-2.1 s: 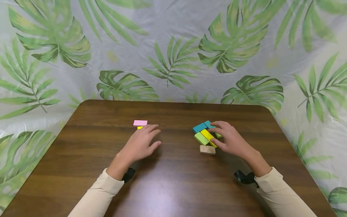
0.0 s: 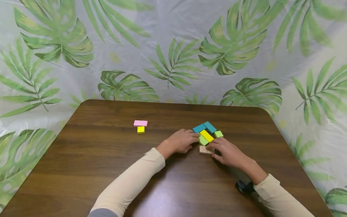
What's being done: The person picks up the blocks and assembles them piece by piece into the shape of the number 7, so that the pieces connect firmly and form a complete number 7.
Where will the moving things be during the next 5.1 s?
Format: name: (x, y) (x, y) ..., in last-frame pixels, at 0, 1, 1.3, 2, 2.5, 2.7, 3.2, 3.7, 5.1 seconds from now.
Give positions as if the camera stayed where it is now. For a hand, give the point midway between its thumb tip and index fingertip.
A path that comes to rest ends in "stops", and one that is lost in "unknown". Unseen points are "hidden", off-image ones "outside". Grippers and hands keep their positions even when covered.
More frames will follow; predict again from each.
lime green rectangular block: (202, 140) (188, 141) (187, 142) (182, 143) (182, 143) (180, 142) (176, 142) stops
natural wood block: (207, 150) (207, 149) (207, 149) (206, 149) (196, 147) (193, 144) (194, 134) (198, 130) (197, 132)
teal rectangular block: (199, 128) (199, 128) (199, 128) (199, 128) (199, 128) (199, 128) (198, 125) (198, 121) (198, 121)
teal rectangular block: (210, 127) (210, 127) (210, 127) (210, 127) (210, 127) (210, 127) (212, 126) (219, 123) (222, 123)
long yellow block: (208, 137) (208, 137) (208, 137) (208, 137) (208, 137) (208, 137) (212, 130) (215, 125) (217, 126)
small lime green square block: (219, 134) (219, 134) (219, 134) (219, 134) (219, 134) (219, 134) (220, 133) (225, 131) (225, 132)
left hand: (198, 143) (188, 142) (187, 142) (183, 144) (183, 144) (181, 144) (177, 143) stops
right hand: (211, 152) (211, 151) (211, 151) (210, 150) (199, 146) (197, 142) (197, 133) (202, 130) (201, 131)

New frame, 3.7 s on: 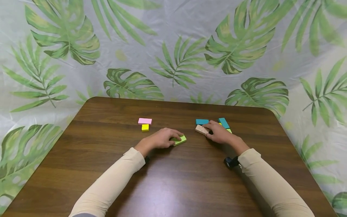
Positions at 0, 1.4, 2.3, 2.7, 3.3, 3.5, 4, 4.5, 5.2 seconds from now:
lime green rectangular block: (180, 140) (180, 140) (177, 141) (171, 146) (168, 150) (169, 151) (171, 152) stops
natural wood block: (202, 130) (202, 131) (201, 131) (199, 131) (199, 131) (199, 131) (198, 131) (196, 131) (190, 135)
left hand: (181, 141) (181, 141) (178, 142) (173, 147) (169, 152) (170, 153) (172, 153) stops
right hand: (206, 129) (205, 131) (205, 131) (203, 130) (203, 130) (203, 130) (202, 129) (200, 129) (195, 132)

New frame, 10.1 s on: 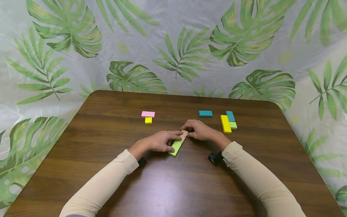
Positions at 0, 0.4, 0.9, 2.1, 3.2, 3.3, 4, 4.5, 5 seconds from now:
teal rectangular block: (205, 113) (205, 113) (205, 113) (205, 113) (205, 114) (205, 114) (205, 113) (204, 113) (197, 116)
right hand: (185, 132) (185, 133) (185, 133) (200, 128) (208, 112) (208, 112) (209, 113) (208, 112) (201, 114)

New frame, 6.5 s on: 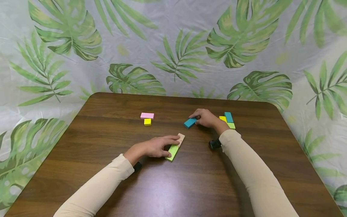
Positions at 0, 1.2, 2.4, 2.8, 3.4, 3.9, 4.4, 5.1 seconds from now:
teal rectangular block: (190, 122) (185, 129) stops
right hand: (194, 120) (188, 126) (187, 127) stops

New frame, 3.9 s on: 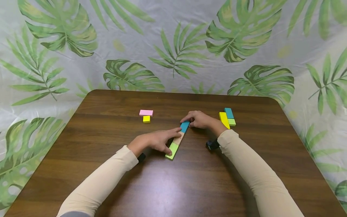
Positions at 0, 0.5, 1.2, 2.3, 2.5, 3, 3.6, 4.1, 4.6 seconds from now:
long yellow block: (224, 120) (224, 120) (224, 120) (224, 120) (224, 120) (224, 120) (223, 122) (215, 128) (215, 128)
right hand: (187, 123) (186, 124) (185, 125) (187, 122) (194, 122) (222, 122) (226, 126) (218, 126) (218, 127)

